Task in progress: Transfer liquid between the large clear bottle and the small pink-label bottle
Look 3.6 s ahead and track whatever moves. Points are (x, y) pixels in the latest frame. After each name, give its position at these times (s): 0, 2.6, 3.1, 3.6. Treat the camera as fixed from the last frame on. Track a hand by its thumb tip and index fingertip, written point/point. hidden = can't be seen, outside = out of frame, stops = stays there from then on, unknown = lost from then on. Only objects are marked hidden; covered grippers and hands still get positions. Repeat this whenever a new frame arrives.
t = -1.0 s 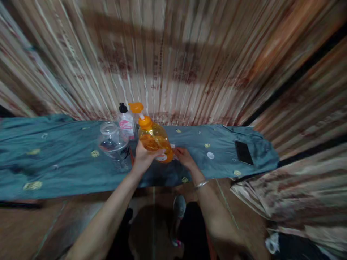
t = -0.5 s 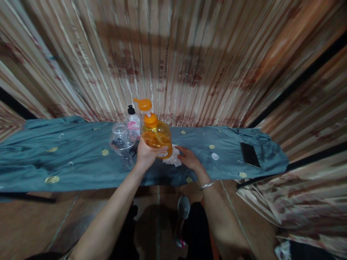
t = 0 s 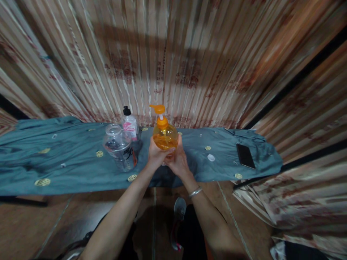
orange pump bottle: (165, 134) (197, 127) stops
right hand: (161, 156)/(177, 134) (187, 138)/(205, 127) unknown

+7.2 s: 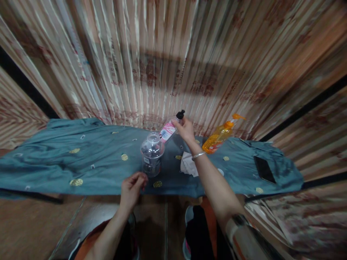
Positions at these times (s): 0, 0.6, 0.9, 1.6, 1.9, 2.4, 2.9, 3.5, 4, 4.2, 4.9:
small pink-label bottle: (169, 130) (187, 155) (188, 158) (193, 162) stops
black bottle cap: (181, 114) (198, 137) (199, 142) (205, 143) (204, 144) (204, 143) (207, 146) (209, 147) (209, 148) (209, 149) (214, 161)
right hand: (170, 120)/(174, 120) (189, 146)/(190, 143) (188, 147)/(191, 142) (196, 147)/(202, 145) (202, 147)/(199, 141) (200, 147)/(198, 142) (201, 151)/(204, 145) (199, 149)/(204, 148) (201, 151)/(202, 147) (201, 153)/(203, 145) (212, 163)/(211, 160)

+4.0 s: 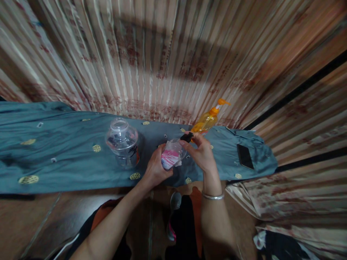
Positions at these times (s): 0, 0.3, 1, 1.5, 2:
small pink-label bottle: (172, 155) (171, 154) (170, 152) (168, 152) (161, 155)
black bottle cap: (187, 137) (187, 138) (197, 150) (194, 154) (196, 160)
left hand: (169, 168)/(166, 145) (169, 167)/(165, 145) (168, 166)/(164, 144) (167, 166)/(162, 145) (165, 170)/(153, 147)
right hand: (179, 141)/(183, 137) (180, 143)/(184, 134) (195, 152)/(194, 150) (191, 158)/(191, 152) (168, 161)/(167, 155)

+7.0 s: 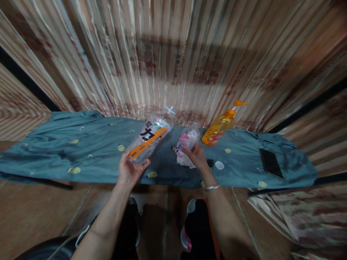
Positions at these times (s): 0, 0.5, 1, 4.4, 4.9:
large clear bottle with orange-striped label: (151, 136) (149, 138) (149, 136) hidden (142, 133)

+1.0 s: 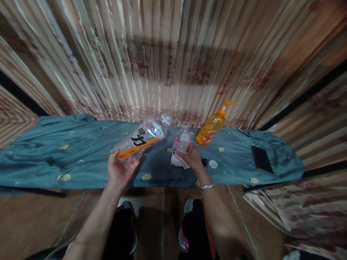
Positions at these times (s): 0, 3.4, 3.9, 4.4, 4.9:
large clear bottle with orange-striped label: (142, 139) hidden (134, 136) stops

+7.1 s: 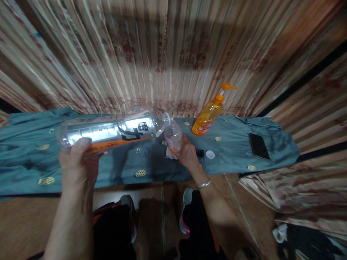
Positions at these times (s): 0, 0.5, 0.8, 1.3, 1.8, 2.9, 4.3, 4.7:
left hand: (96, 138)/(74, 122) (97, 138)/(69, 117) (96, 139)/(68, 114) (94, 140)/(66, 114) (94, 140)/(65, 114) (96, 141)/(68, 115) (98, 140)/(61, 114) (99, 141)/(64, 114)

